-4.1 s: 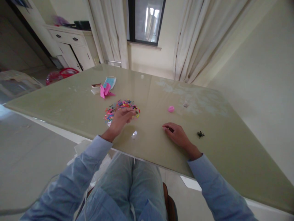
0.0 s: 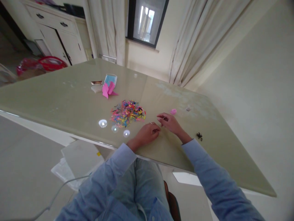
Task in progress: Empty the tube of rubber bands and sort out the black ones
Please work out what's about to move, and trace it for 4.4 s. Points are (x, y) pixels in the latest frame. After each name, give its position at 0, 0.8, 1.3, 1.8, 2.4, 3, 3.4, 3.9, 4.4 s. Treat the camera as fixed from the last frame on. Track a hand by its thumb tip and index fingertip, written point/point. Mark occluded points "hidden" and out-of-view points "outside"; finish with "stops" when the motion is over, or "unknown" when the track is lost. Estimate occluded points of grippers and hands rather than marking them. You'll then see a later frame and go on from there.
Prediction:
black rubber band: hidden hidden hidden hidden hidden (148, 111) (182, 123) (203, 134) (215, 143)
right hand: (158, 119)/(156, 118) (146, 116)/(144, 118) (144, 118)/(142, 118) (144, 119)/(142, 118) (148, 116)/(145, 116) (148, 114)/(145, 111) (183, 126)/(179, 120) (206, 138)/(200, 134) (218, 146)/(214, 142)

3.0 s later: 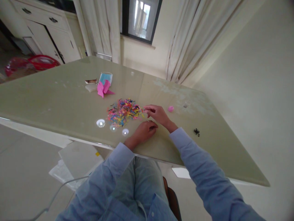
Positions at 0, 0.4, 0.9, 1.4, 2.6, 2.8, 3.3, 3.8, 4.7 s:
black rubber band: (144, 109) (177, 119) (198, 129) (210, 138) hidden hidden hidden hidden hidden
left hand: (153, 129)/(157, 129) (154, 130)/(156, 131) (154, 129)/(155, 130) (156, 130)/(155, 130) (142, 119)/(142, 118) (135, 113)/(135, 111) (135, 112)/(135, 114) (134, 110)/(134, 111) (172, 126)/(168, 125)
right hand: (144, 111)/(141, 109) (178, 123)/(174, 117) (201, 134)/(196, 129) (213, 141)/(210, 137) (184, 134)/(181, 133) stops

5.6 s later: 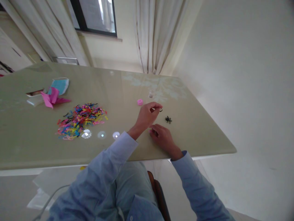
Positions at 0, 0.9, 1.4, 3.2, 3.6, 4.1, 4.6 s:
left hand: (159, 109)/(163, 109) (158, 117)/(161, 116) (119, 131)/(123, 129) (117, 133)/(122, 131) stops
right hand: (151, 131)/(148, 127) (152, 131)/(149, 129) (152, 126)/(151, 127) (83, 121)/(84, 122) (86, 121)/(85, 122) (86, 124)/(84, 124) (89, 122)/(89, 124)

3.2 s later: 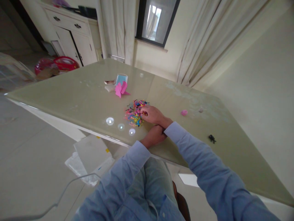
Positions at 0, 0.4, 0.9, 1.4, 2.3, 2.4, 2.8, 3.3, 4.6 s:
black rubber band: hidden hidden hidden hidden (148, 108) (153, 107) (177, 118) (202, 131) hidden
left hand: (165, 134)/(169, 133) (165, 134)/(169, 133) (165, 134)/(169, 133) (165, 134)/(168, 134) (166, 136)/(170, 138) (167, 135)/(168, 139) (167, 132)/(166, 137) (168, 132)/(169, 132) (169, 132)/(168, 132)
right hand: (141, 115)/(141, 115) (143, 115)/(142, 115) (142, 117)/(140, 117) (143, 117)/(143, 118) (146, 112)/(147, 112) (152, 110)/(153, 110) (176, 121)/(176, 122) (202, 135)/(201, 133) (213, 150)/(210, 149)

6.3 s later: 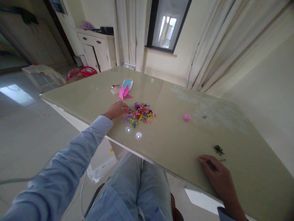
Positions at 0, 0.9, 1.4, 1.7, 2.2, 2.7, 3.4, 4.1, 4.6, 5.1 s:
black rubber band: hidden (129, 104) (146, 110) (167, 123) (192, 139) (202, 140) (211, 138) (225, 149) hidden hidden
left hand: (126, 109)/(127, 108) (128, 104)/(128, 106) (147, 114)/(145, 111) (166, 125)/(165, 120) (191, 140)/(188, 133) (201, 142)/(198, 138) (206, 141)/(207, 139) (227, 148)/(226, 148) (210, 148)/(211, 151) (175, 140)/(175, 141)
right hand: (201, 159)/(200, 159) (201, 160)/(200, 159) (201, 159)/(200, 159) (203, 160)/(200, 160) (203, 160)/(200, 160) (202, 161)/(200, 161) (203, 161)/(200, 160) (202, 163)/(199, 161) (206, 163)/(203, 162) (224, 162)/(225, 153)

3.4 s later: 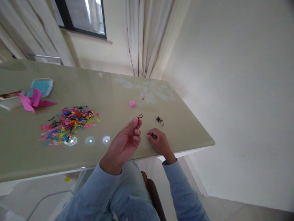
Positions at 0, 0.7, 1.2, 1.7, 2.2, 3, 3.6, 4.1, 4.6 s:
black rubber band: (140, 116) (160, 117) hidden hidden hidden hidden hidden hidden hidden
left hand: (138, 120)/(138, 119) (160, 116)/(161, 117) (153, 122)/(155, 123) (122, 130)/(124, 130) (109, 140)/(114, 140) (100, 139)/(105, 138) stops
right hand: (149, 135)/(147, 135) (150, 137)/(147, 136) (151, 135)/(149, 135) (163, 127)/(163, 120) (152, 124)/(152, 117) (88, 121)/(86, 120) (92, 114)/(92, 116) (94, 111)/(93, 111) (93, 113)/(90, 114)

